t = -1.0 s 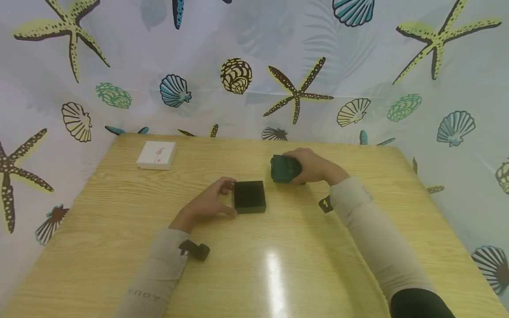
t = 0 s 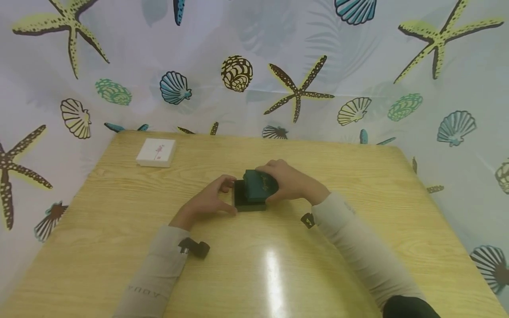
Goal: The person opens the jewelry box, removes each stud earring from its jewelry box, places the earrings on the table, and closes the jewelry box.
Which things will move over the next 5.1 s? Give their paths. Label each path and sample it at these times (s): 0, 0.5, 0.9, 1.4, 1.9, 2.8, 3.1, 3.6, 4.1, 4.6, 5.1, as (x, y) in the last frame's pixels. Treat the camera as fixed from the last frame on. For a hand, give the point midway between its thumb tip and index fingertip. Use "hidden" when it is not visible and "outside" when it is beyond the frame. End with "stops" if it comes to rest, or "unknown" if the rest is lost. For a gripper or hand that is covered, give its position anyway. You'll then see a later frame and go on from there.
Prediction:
dark green box lid: (259, 184) (253, 190) (250, 190) stops
right hand: (263, 185) (255, 189) (252, 190) stops

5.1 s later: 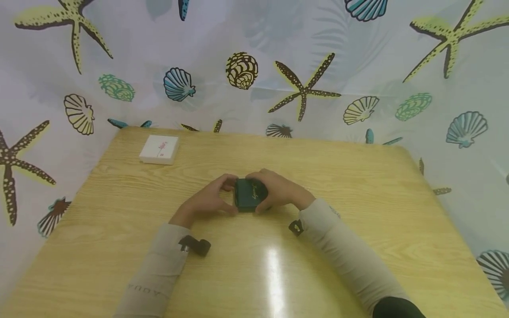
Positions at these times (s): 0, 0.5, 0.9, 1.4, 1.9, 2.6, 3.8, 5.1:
dark green box lid: (251, 193) (260, 185) (272, 176) (285, 167) (299, 163) (306, 163) stops
dark green box base: (248, 208) (257, 201) (269, 192) (281, 181) (295, 177) (302, 177) stops
white box lid with pink flower print: (159, 148) (159, 148) (159, 148) (159, 148) (159, 148) (159, 148) (161, 148) (168, 155)
white box base with black insert: (156, 161) (156, 161) (156, 161) (156, 161) (156, 161) (156, 161) (160, 162) (165, 169)
left hand: (241, 192) (228, 185) (210, 170) (190, 162) (171, 145) (158, 143) (163, 146) (171, 151)
right hand: (253, 193) (261, 185) (273, 177) (284, 168) (297, 164) (304, 164) stops

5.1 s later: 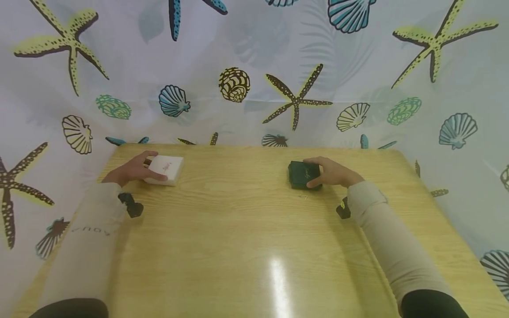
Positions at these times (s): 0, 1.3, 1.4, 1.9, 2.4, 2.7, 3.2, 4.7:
white box lid with pink flower print: (165, 168) (185, 185) (187, 186) (203, 195) (217, 204) (227, 209) (238, 212) (248, 215)
white box base with black insert: (162, 182) (183, 200) (185, 201) (201, 212) (215, 222) (225, 228) (237, 231) (249, 234)
left hand: (168, 164) (187, 180) (189, 181) (204, 189) (217, 197) (226, 202) (237, 206) (238, 213)
right hand: (304, 172) (306, 173) (307, 173) (312, 172) (311, 173) (311, 173) (311, 173) (273, 194)

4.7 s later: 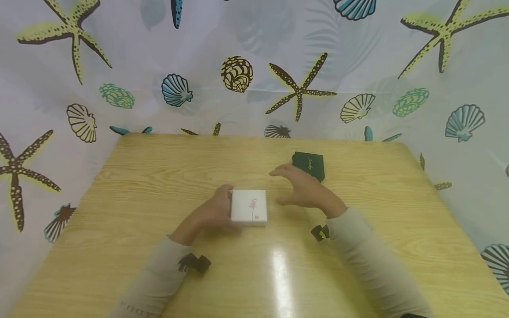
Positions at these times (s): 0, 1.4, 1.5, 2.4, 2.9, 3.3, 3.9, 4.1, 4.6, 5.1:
white box lid with pink flower print: (249, 206) (250, 206) (251, 206) (253, 206) (253, 205) (253, 205) (255, 194) (257, 186) (271, 168) (271, 165)
white box base with black insert: (250, 223) (246, 223) (246, 222) (248, 213) stops
right hand: (275, 186) (251, 207) (252, 207) (254, 208) (255, 207) (255, 207) (257, 196) (259, 187) (270, 170) (270, 165)

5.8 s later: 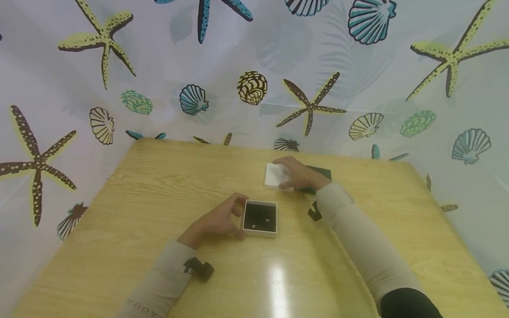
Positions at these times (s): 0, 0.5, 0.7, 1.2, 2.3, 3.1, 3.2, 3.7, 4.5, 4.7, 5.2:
small silver stud earring: (267, 220) (267, 220) (267, 220) hidden hidden (277, 206) (281, 205) (294, 205) (299, 204) (299, 205) hidden
right hand: (276, 174) (270, 199) (270, 212) (271, 216) (271, 214) (281, 205) (285, 204) (297, 203) (301, 204) stops

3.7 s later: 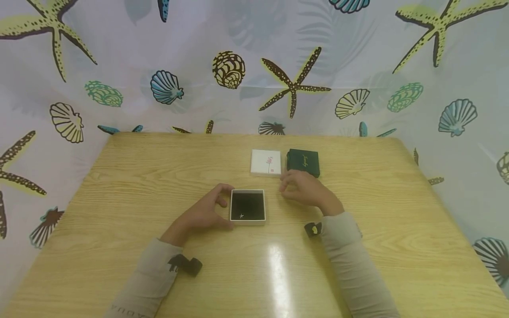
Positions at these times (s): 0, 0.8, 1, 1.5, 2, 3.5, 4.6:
right hand: (284, 191) (288, 191) (289, 191) (291, 190) (265, 195) (244, 214) (245, 213)

